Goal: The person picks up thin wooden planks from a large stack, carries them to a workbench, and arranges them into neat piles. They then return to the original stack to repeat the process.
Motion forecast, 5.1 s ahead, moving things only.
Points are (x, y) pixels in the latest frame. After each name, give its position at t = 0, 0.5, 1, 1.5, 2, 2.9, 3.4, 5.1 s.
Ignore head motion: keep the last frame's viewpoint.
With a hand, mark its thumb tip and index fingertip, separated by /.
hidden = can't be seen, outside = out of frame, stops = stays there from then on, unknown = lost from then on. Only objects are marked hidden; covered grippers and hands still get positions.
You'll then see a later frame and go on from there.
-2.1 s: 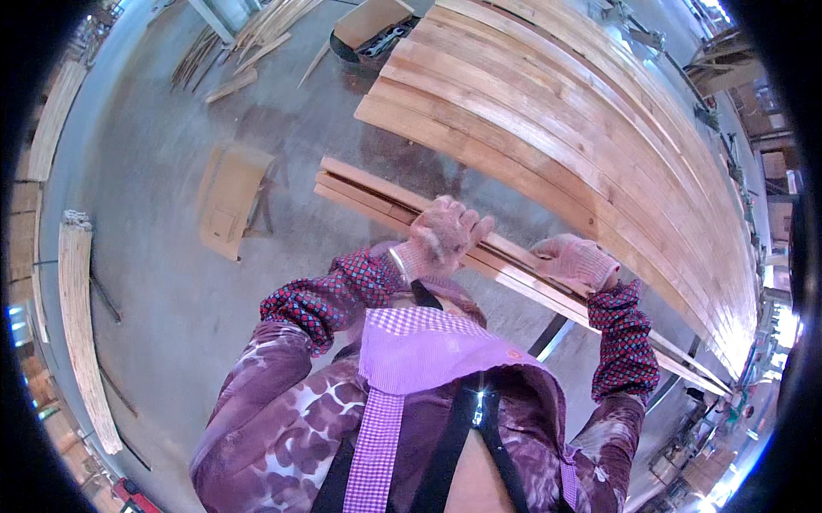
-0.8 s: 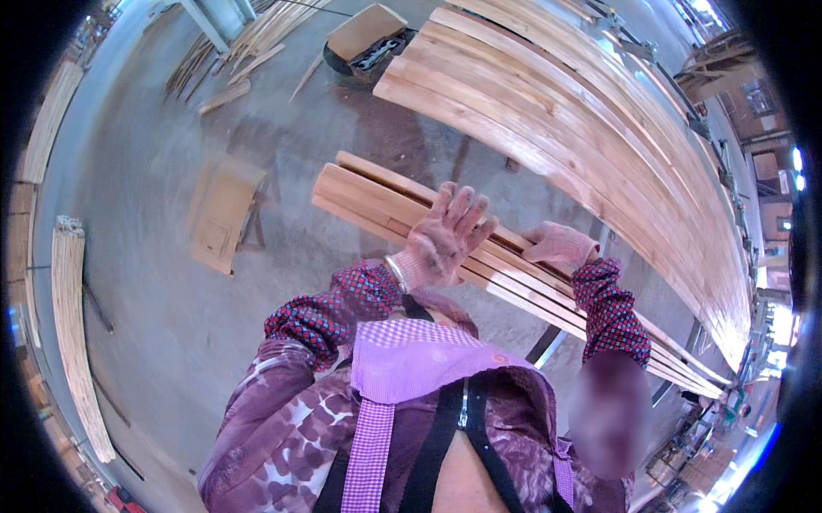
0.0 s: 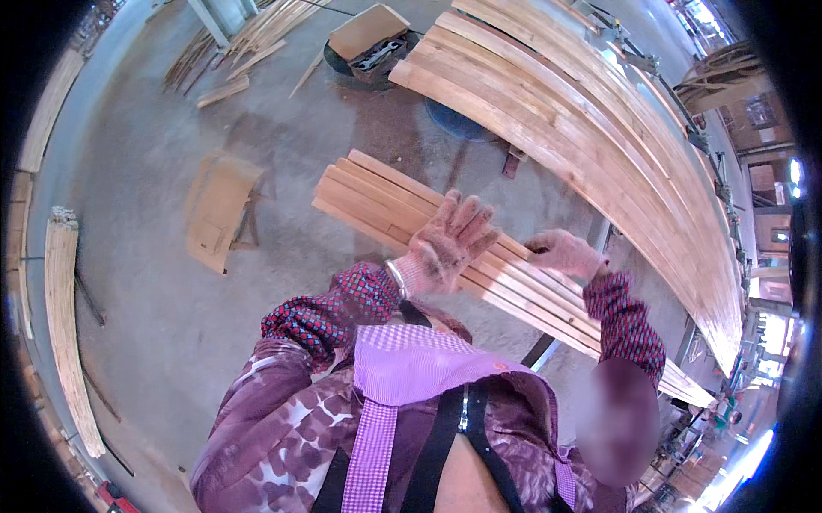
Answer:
bundle of long thin wooden planks: (507, 272) (504, 270) (515, 283) (518, 277) (518, 277) (500, 250) (508, 251) (520, 269)
long thin wooden plank: (559, 169) (543, 180) (542, 250) (544, 250) hidden hidden hidden hidden
long thin wooden plank: hidden (553, 167) (554, 201) (556, 203) (542, 240) hidden hidden hidden
left hand: (461, 258)/(488, 215) (465, 274)/(490, 228) (467, 278)/(496, 235) (472, 286)/(496, 237) (472, 280)/(498, 236) (460, 278)/(491, 240) (449, 262)/(469, 242) (472, 288)/(492, 241)
right hand: (537, 251)/(534, 242) (551, 181)/(559, 171) (547, 224)/(556, 211) (556, 210)/(562, 202) (542, 215)/(550, 213) (514, 212)/(526, 195) (497, 199)/(509, 186) (555, 152)/(575, 137)

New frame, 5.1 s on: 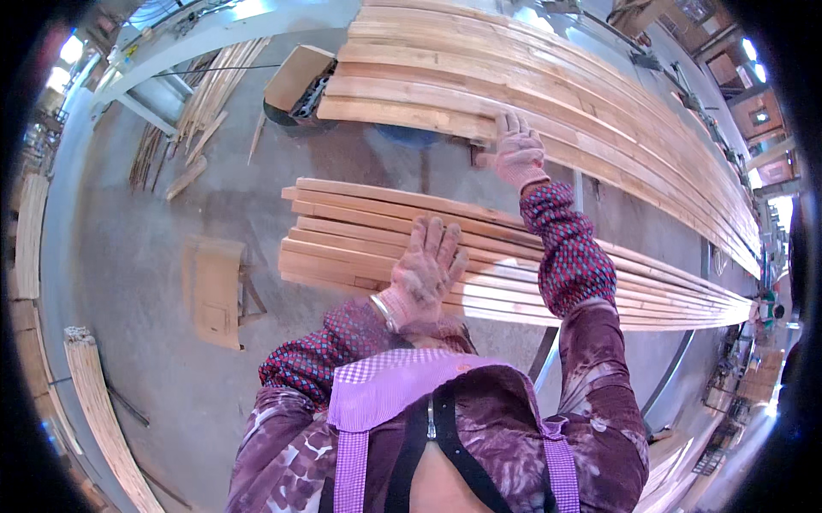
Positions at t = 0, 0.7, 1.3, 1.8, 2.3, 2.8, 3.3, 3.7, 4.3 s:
bundle of long thin wooden planks: (495, 263) (488, 270) (523, 283) (556, 281) (529, 276) (498, 295) (469, 403) (457, 492) outside
long thin wooden plank: (527, 146) (512, 221) (548, 192) (571, 233) hidden hidden hidden hidden hidden
left hand: (454, 297)/(458, 246) (436, 268)/(455, 244) (421, 214)/(445, 169) (389, 215)/(392, 212) (392, 199)/(395, 220) (402, 234)/(400, 252) (409, 378)/(405, 383) (426, 479)/(433, 470) (427, 488)/(427, 473)
right hand: (489, 138)/(504, 114) (482, 230)/(501, 217) (459, 313)/(463, 314) (419, 315)/(417, 303) (386, 306)/(387, 292) (390, 329)/(384, 298) (384, 426)/(388, 396) (388, 490)/(392, 449) (379, 501)/(379, 466)

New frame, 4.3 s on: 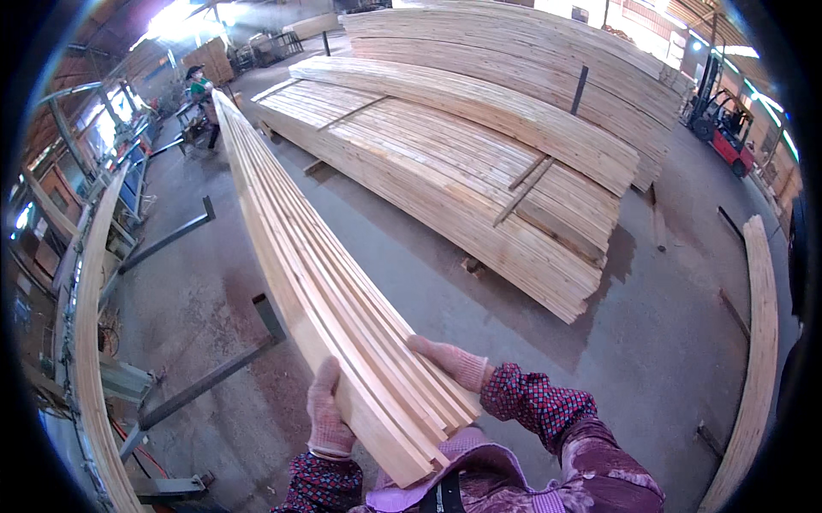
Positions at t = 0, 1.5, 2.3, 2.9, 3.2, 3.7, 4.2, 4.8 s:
bundle of long thin wooden planks: (321, 282) (555, 153) (557, 171) (549, 186) (553, 188) (555, 169) (543, 151) (469, 121)
left hand: (328, 361)/(345, 354) (601, 177)/(597, 183) (593, 197)/(588, 205) (595, 194)/(591, 201) (596, 195)/(588, 205) (598, 182)/(582, 197) (604, 184)/(598, 201) (605, 299)/(602, 303)
right hand: (412, 340)/(401, 362) (596, 189)/(590, 202) (605, 186)/(601, 193) (596, 221)/(594, 222) (599, 218)/(597, 219) (607, 208)/(603, 212) (605, 198)/(602, 201) (604, 221)/(604, 223)

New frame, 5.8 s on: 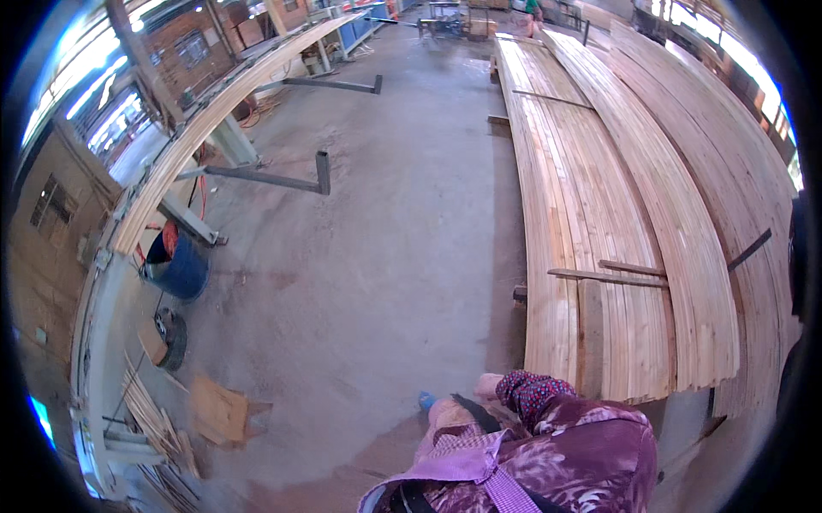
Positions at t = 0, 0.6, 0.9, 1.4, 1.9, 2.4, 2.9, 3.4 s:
left hand: (381, 457)/(385, 461) (319, 390)/(323, 400) (284, 353)/(284, 362) (272, 302)/(279, 313) (270, 267)/(274, 277) (272, 221)/(275, 230) (264, 218)/(267, 215) (211, 209)/(196, 199)
right hand: (481, 399)/(480, 396) (381, 327)/(388, 329) (361, 304)/(368, 308) (331, 240)/(338, 242) (292, 215)/(300, 220) (297, 204)/(303, 208) (267, 168)/(271, 167) (254, 174)/(254, 173)

